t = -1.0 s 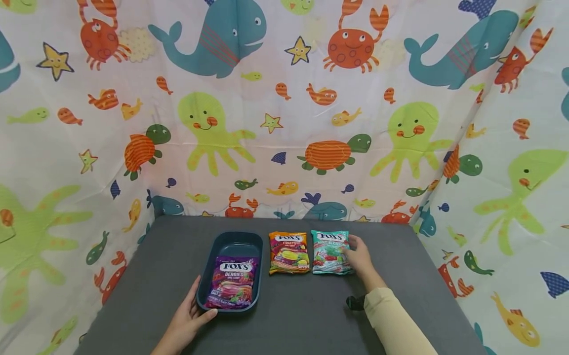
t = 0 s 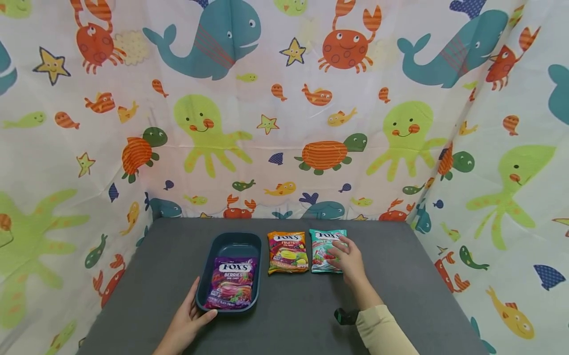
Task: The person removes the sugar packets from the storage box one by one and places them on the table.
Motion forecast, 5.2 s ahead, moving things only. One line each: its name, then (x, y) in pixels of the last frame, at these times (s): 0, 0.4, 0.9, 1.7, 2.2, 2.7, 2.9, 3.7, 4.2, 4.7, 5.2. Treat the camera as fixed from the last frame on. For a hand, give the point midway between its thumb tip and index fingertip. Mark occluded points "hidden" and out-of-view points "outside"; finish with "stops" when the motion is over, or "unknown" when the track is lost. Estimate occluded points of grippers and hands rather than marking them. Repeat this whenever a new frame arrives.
right hand: (337, 240) (324, 242) (310, 247) (270, 248) (253, 250) (241, 254) (239, 256) (241, 262) (243, 262) (238, 265) (238, 266)

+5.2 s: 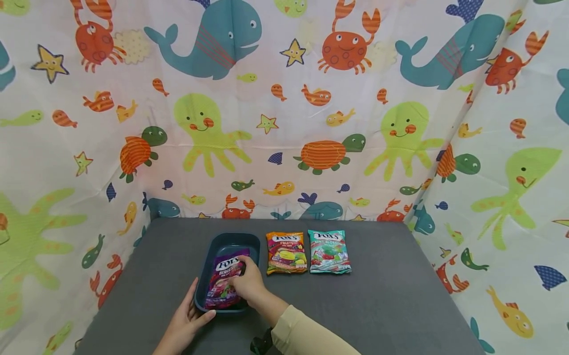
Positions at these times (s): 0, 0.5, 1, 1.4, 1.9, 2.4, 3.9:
purple Fox's berries candy packet: (228, 279) (228, 276) (228, 273) (234, 272) (243, 269) (253, 264) (286, 277)
right hand: (236, 266) (237, 265) (239, 261) (245, 259) (255, 256) (266, 251) (300, 265)

